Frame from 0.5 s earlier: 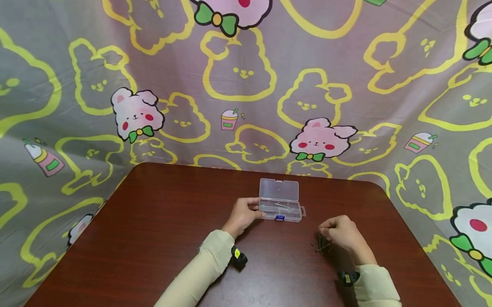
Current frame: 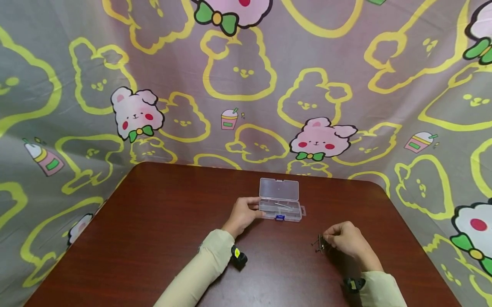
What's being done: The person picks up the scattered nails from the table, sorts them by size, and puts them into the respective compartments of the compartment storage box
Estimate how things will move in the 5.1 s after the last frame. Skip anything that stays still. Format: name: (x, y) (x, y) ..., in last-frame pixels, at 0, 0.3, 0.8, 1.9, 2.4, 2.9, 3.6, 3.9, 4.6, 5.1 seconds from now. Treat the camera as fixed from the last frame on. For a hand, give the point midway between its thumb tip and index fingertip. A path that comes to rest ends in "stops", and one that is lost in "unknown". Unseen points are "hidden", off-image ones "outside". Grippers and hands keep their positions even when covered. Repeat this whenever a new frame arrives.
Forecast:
silver metal nail: hidden hidden hidden hidden (319, 245) (319, 238) (316, 232) (315, 230) (309, 223) (305, 217)
right hand: (325, 238) (327, 242) (329, 248) (327, 250) (328, 248) (328, 242) (323, 234) (322, 232) (316, 224) (313, 218)

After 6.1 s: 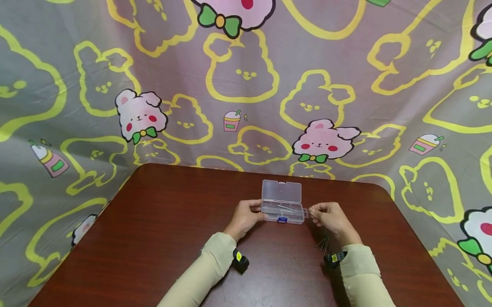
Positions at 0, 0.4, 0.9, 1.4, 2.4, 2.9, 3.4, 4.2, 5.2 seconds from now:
silver metal nail: (302, 211) (299, 208) (296, 205) (293, 204) (287, 204) hidden hidden hidden hidden
right hand: (309, 212) (307, 208) (303, 205) (299, 204) (294, 207) (297, 204) (306, 208) (315, 220) (325, 232)

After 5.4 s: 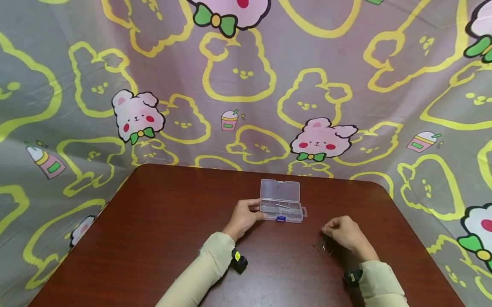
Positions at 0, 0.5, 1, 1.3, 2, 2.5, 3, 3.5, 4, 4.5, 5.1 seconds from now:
silver metal nail: hidden hidden hidden (324, 239) (323, 236) (323, 231) (318, 226) (311, 219) (302, 214) (298, 213) (292, 212)
right hand: (324, 232) (324, 235) (326, 236) (326, 235) (327, 233) (328, 226) (323, 224) (316, 221) (309, 217) (305, 215) (297, 213)

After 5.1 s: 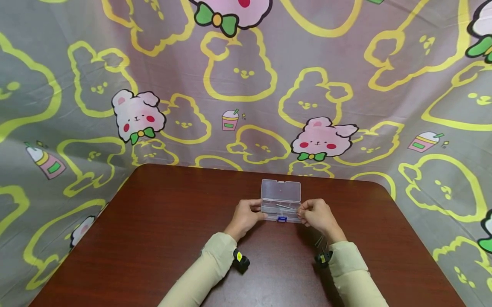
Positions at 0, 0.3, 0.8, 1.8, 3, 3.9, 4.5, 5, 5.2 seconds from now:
silver metal nail: (293, 212) (290, 213) (286, 213) (278, 213) (272, 213) stops
right hand: (299, 213) (297, 213) (292, 211) (285, 212) (278, 213) (289, 214) (302, 219) (307, 223) (310, 225)

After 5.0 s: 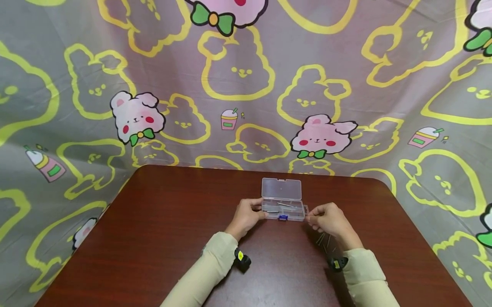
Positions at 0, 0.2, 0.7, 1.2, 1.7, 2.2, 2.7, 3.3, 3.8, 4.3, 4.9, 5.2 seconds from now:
silver metal nail: hidden hidden hidden hidden hidden hidden (330, 239) (331, 238) (326, 229) (321, 223) (318, 220) (316, 218)
right hand: (308, 220) (311, 222) (317, 227) (326, 231) (333, 235) (331, 236) (332, 236) (334, 234) (332, 227) (328, 224) (325, 222) (324, 221)

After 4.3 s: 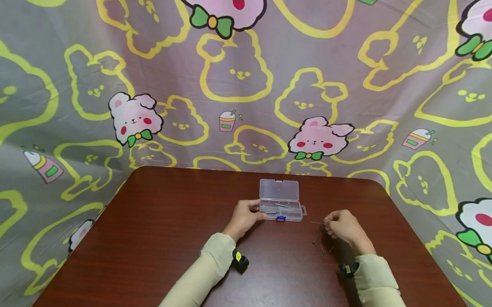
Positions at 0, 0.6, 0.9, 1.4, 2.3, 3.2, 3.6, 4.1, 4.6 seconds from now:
silver metal nail: (318, 223) (316, 221) (314, 218) (308, 216) (298, 214) (290, 212) (286, 212) (281, 213) (276, 214)
right hand: (325, 224) (322, 223) (321, 222) (314, 218) (305, 215) (296, 212) (293, 211) (288, 212) (283, 213)

